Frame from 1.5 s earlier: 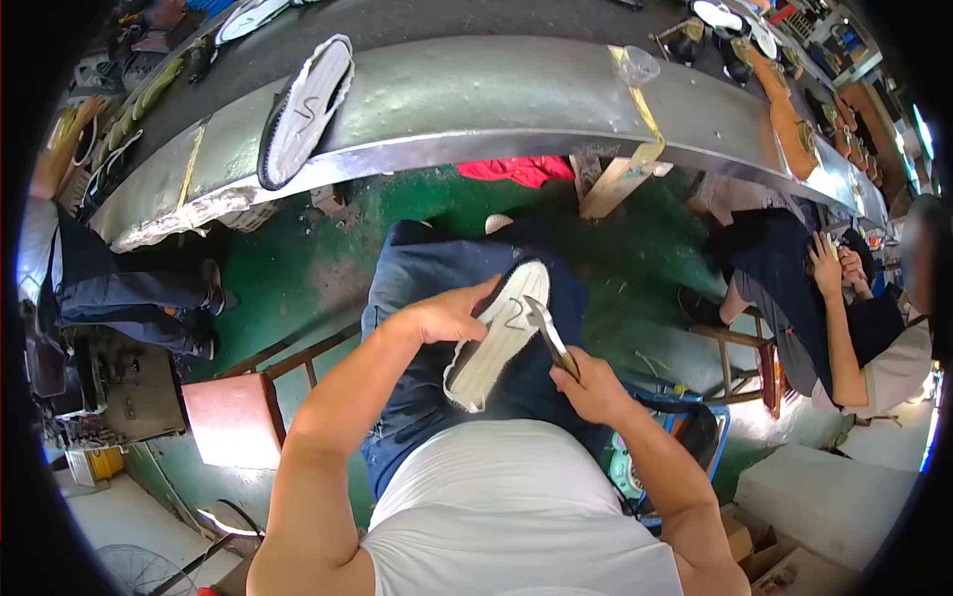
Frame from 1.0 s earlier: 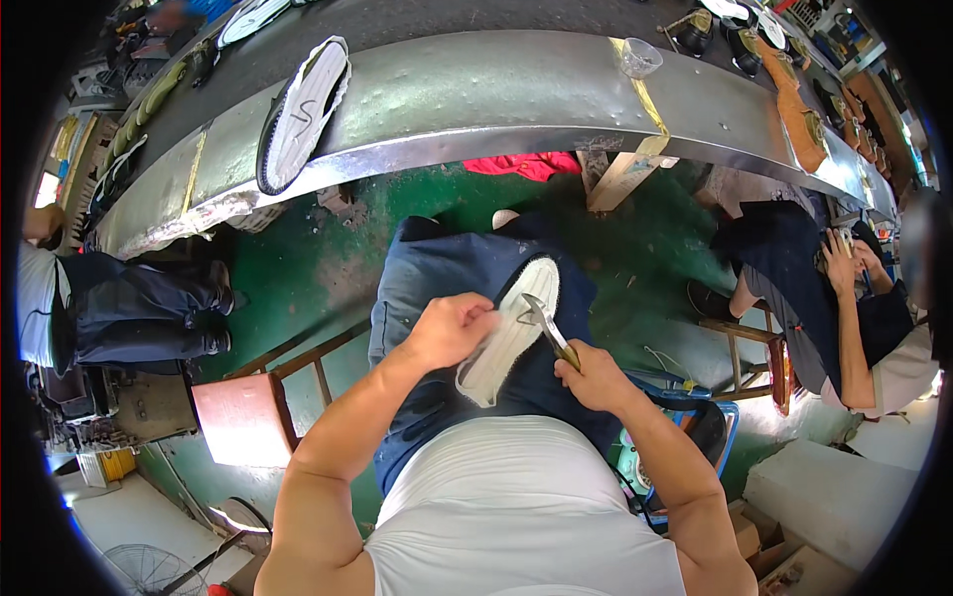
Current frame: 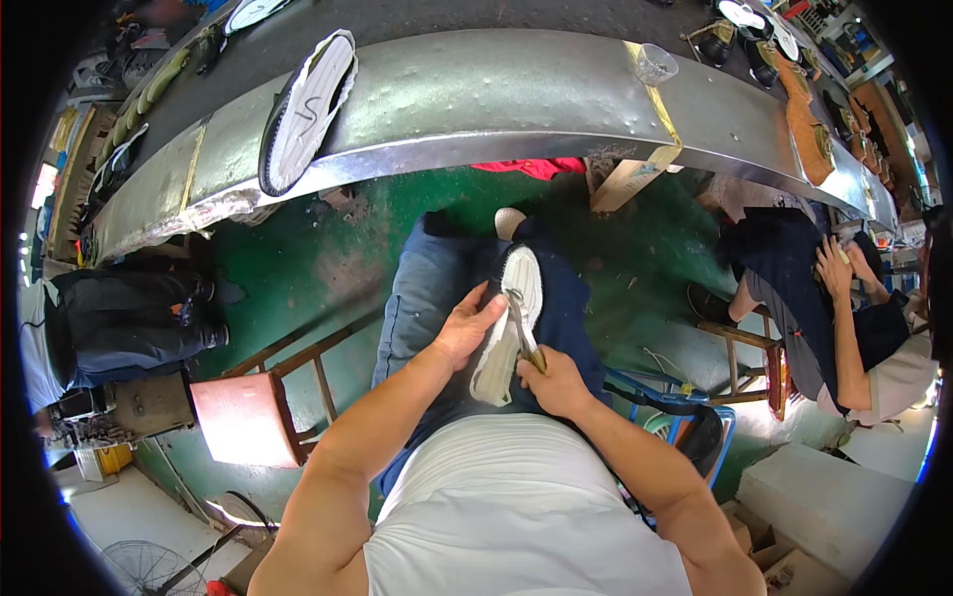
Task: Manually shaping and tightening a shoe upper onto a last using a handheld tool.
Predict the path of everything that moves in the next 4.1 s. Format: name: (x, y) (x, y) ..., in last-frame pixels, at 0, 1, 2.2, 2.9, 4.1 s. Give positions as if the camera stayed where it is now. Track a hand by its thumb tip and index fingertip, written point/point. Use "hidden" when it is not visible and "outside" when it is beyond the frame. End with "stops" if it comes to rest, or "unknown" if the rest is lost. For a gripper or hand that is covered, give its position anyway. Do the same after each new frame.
metal lasting pliers: (526, 334) (554, 365) (568, 367) (583, 315) (573, 314)
black shoe with white insole: (506, 325) (515, 325) (523, 321) (499, 323) outside
left hand: (505, 294)/(497, 283) (535, 307)/(519, 293) (512, 361)/(485, 304) (486, 349)/(483, 309) (330, 54)/(308, 53)
right hand: (522, 362)/(526, 366) (570, 394)/(573, 383) (579, 393)/(587, 397) (589, 323)/(575, 341) (581, 325)/(564, 340)

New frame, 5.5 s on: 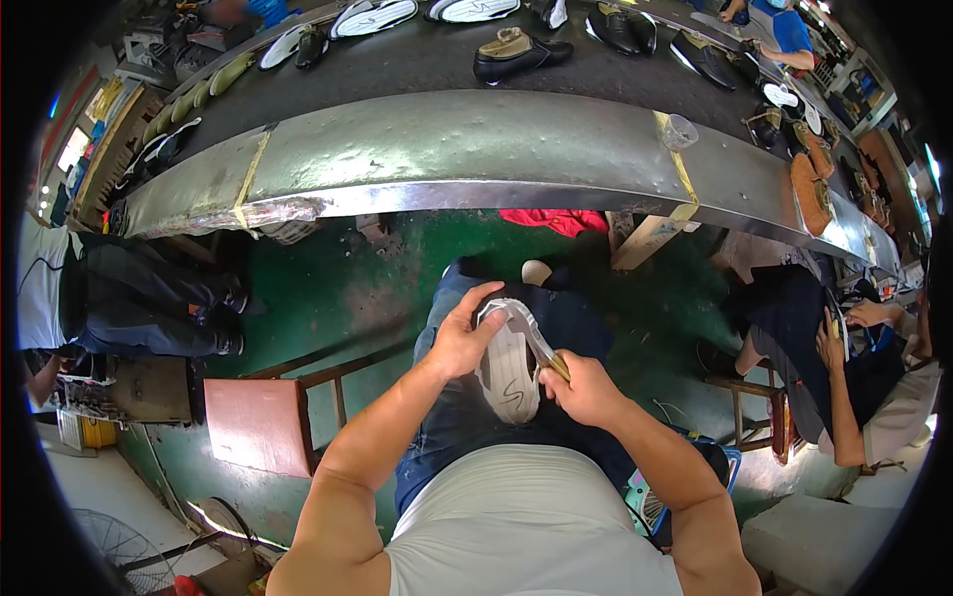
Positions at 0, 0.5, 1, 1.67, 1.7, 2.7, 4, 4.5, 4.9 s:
metal lasting pliers: (542, 347) (550, 353) (575, 259) (599, 336) (603, 338) (568, 378) (599, 341) (573, 324) (547, 356)
black shoe with white insole: (509, 361) (508, 358) (530, 356) (547, 352) (548, 352) (554, 351) (543, 338) stops
left hand: (504, 315)/(503, 285) (500, 309)/(500, 285) (532, 315)/(534, 285) (521, 368)/(536, 331) (524, 371)/(537, 331) (530, 395)/(518, 332) (535, 350)/(544, 314) (519, 359)/(500, 336) (528, 370)/(510, 325)
right hand: (545, 373)/(543, 370) (560, 390)/(558, 371) (560, 308)/(561, 284) (582, 369)/(590, 354) (588, 370)/(596, 357) (587, 398)/(589, 382) (606, 369)/(609, 370) (583, 353)/(591, 356) (561, 374)/(574, 380)

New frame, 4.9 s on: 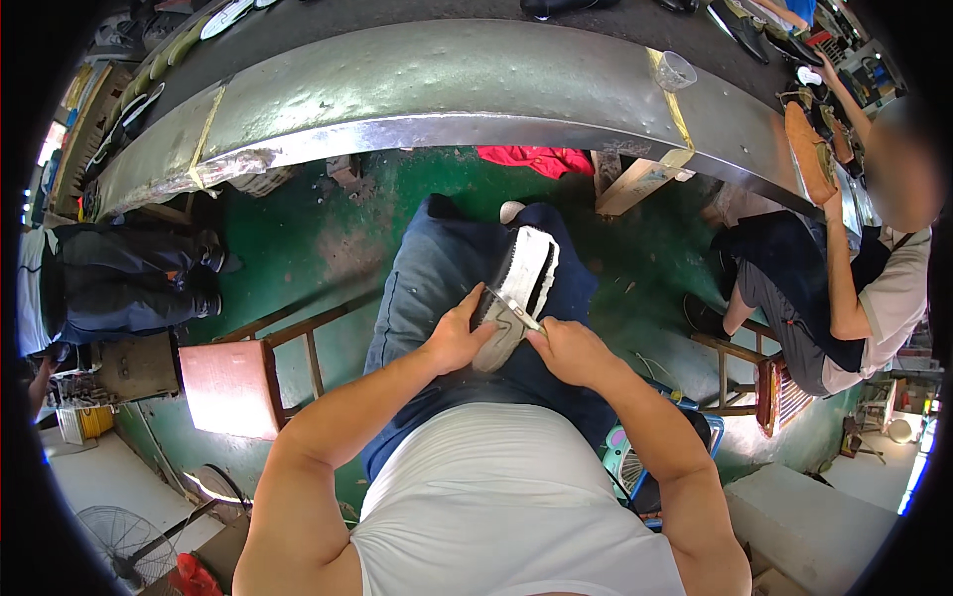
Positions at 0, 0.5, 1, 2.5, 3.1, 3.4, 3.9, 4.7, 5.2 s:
metal lasting pliers: (517, 311) (590, 323) (561, 330) (579, 288) (564, 334) (537, 346) (545, 359) (553, 327) (637, 278)
black shoe with white insole: (517, 295) (503, 264) (518, 308) (516, 310) (513, 310) (515, 313) (524, 310) (521, 313) (506, 270)
left hand: (496, 326)/(478, 277) (496, 261)/(468, 211) (506, 305)/(503, 280) (533, 283)/(520, 270) (534, 289)/(520, 275) (535, 290)/(517, 276) (521, 324)/(510, 272) (508, 355)/(485, 300) (465, 327)/(467, 265)
right hand: (531, 333)/(547, 338) (572, 360)/(570, 346) (573, 363)/(571, 348) (585, 313)/(587, 332) (581, 368)/(587, 367) (555, 369)/(557, 345) (568, 391)/(573, 383) (557, 371)/(559, 367) (636, 315)/(640, 305)

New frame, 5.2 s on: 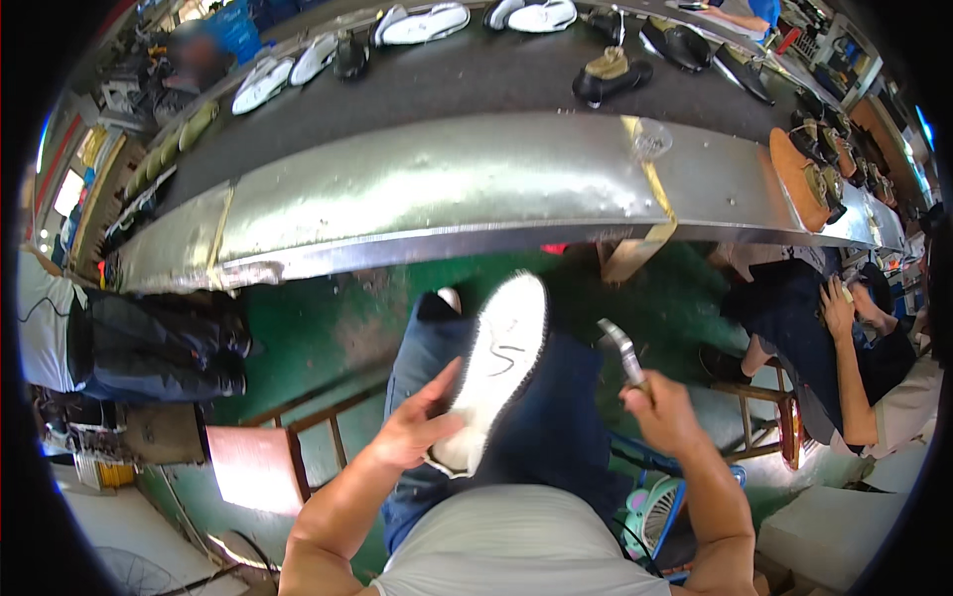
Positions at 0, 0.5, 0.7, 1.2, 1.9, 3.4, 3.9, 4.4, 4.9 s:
metal lasting pliers: (627, 358) (709, 150) (707, 150) (710, 174) (703, 158) (564, 400) (498, 410) (513, 380) (520, 360)
black shoe with white insole: (493, 372) (429, 42) (417, 43) (421, 62) stops
black shoe with white insole: (542, 16) (542, 16) (542, 16) (542, 16) (488, 101) (454, 425) (458, 424) (480, 407) (498, 404)
black shoe with white insole: (503, 13) (503, 13) (503, 13) (503, 13) (448, 88) (323, 221) stops
left hand: (460, 425)/(461, 366) (415, 61)/(411, 22) (404, 93)/(409, 68) (533, 24)/(502, 21) (435, 116)/(405, 127) (442, 384)/(424, 328) (444, 384)/(442, 346) (468, 356)/(475, 334) (491, 349)/(496, 332)
right hand: (628, 394)/(633, 383) (710, 168)/(725, 158) (710, 170)/(725, 159) (709, 193)/(727, 178) (706, 178)/(722, 165) (558, 441)/(564, 423) (501, 438)/(497, 435) (526, 407)/(532, 394) (522, 379)/(537, 388)

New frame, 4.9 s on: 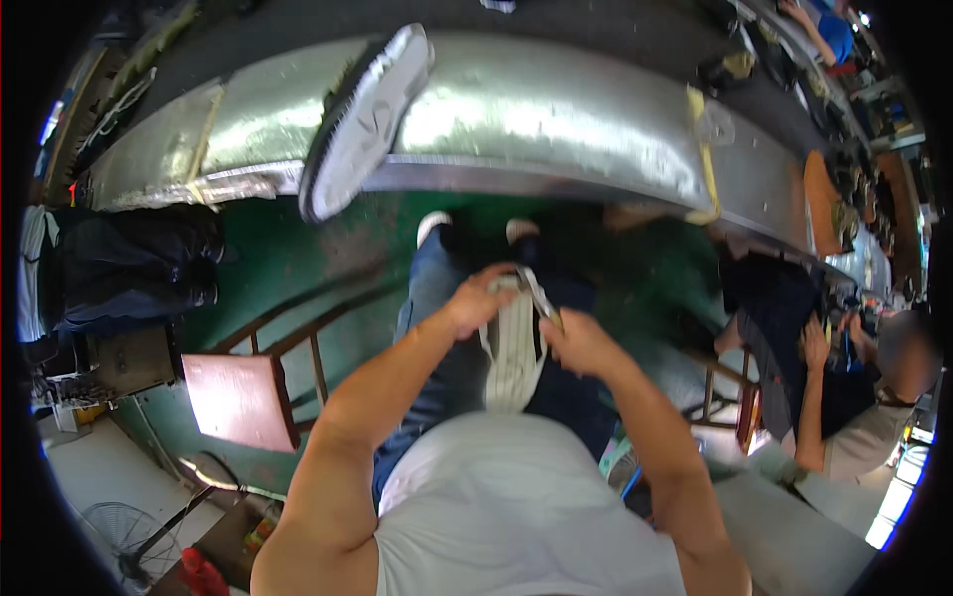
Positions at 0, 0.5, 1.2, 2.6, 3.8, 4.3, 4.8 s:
metal lasting pliers: (543, 302) (570, 308) (586, 330) (542, 326) (550, 309) (583, 357) (584, 346)
black shoe with white insole: (512, 343) (524, 321) (532, 325) (529, 323) (521, 330) (526, 335) (539, 325)
left hand: (514, 285)/(518, 266) (529, 278)/(526, 265) (512, 372)/(503, 314) (509, 329)/(496, 302) (509, 348)/(482, 311) (508, 377)/(496, 306) (492, 361)/(500, 295)
right hand: (544, 324)/(555, 334) (538, 328)/(550, 326) (572, 362)/(576, 348) (573, 347)/(576, 319) (557, 328)/(571, 332) (579, 379)/(574, 373) (580, 368)/(570, 370)

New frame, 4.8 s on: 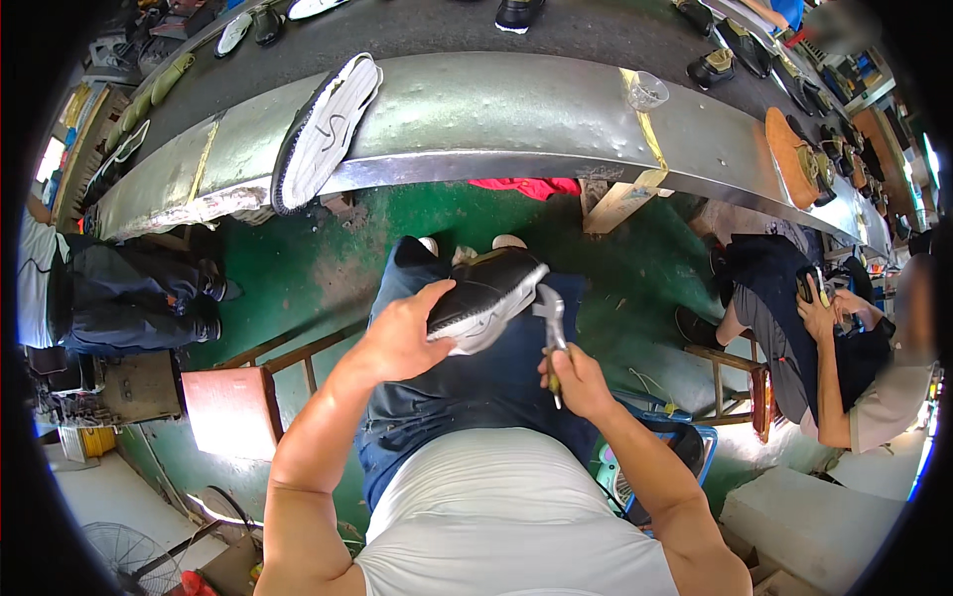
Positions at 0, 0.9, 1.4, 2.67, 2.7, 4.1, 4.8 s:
metal lasting pliers: (554, 334) (536, 343) (506, 346) (532, 314) (537, 318) (517, 376) (508, 400)
black shoe with white insole: (485, 298) (506, 329) (484, 327) (491, 333) stops
left hand: (450, 343)/(450, 278) (487, 341)/(485, 343) (474, 305)/(479, 289) (493, 317)/(472, 290) (493, 316)/(474, 291) (493, 346)/(476, 296) (492, 336)/(471, 297)
right hand: (551, 355)/(544, 362) (546, 370)/(551, 366) (507, 368)/(516, 366) (534, 341)/(545, 345) (542, 345)/(552, 351) (532, 384)/(536, 373) (540, 403)/(540, 392)

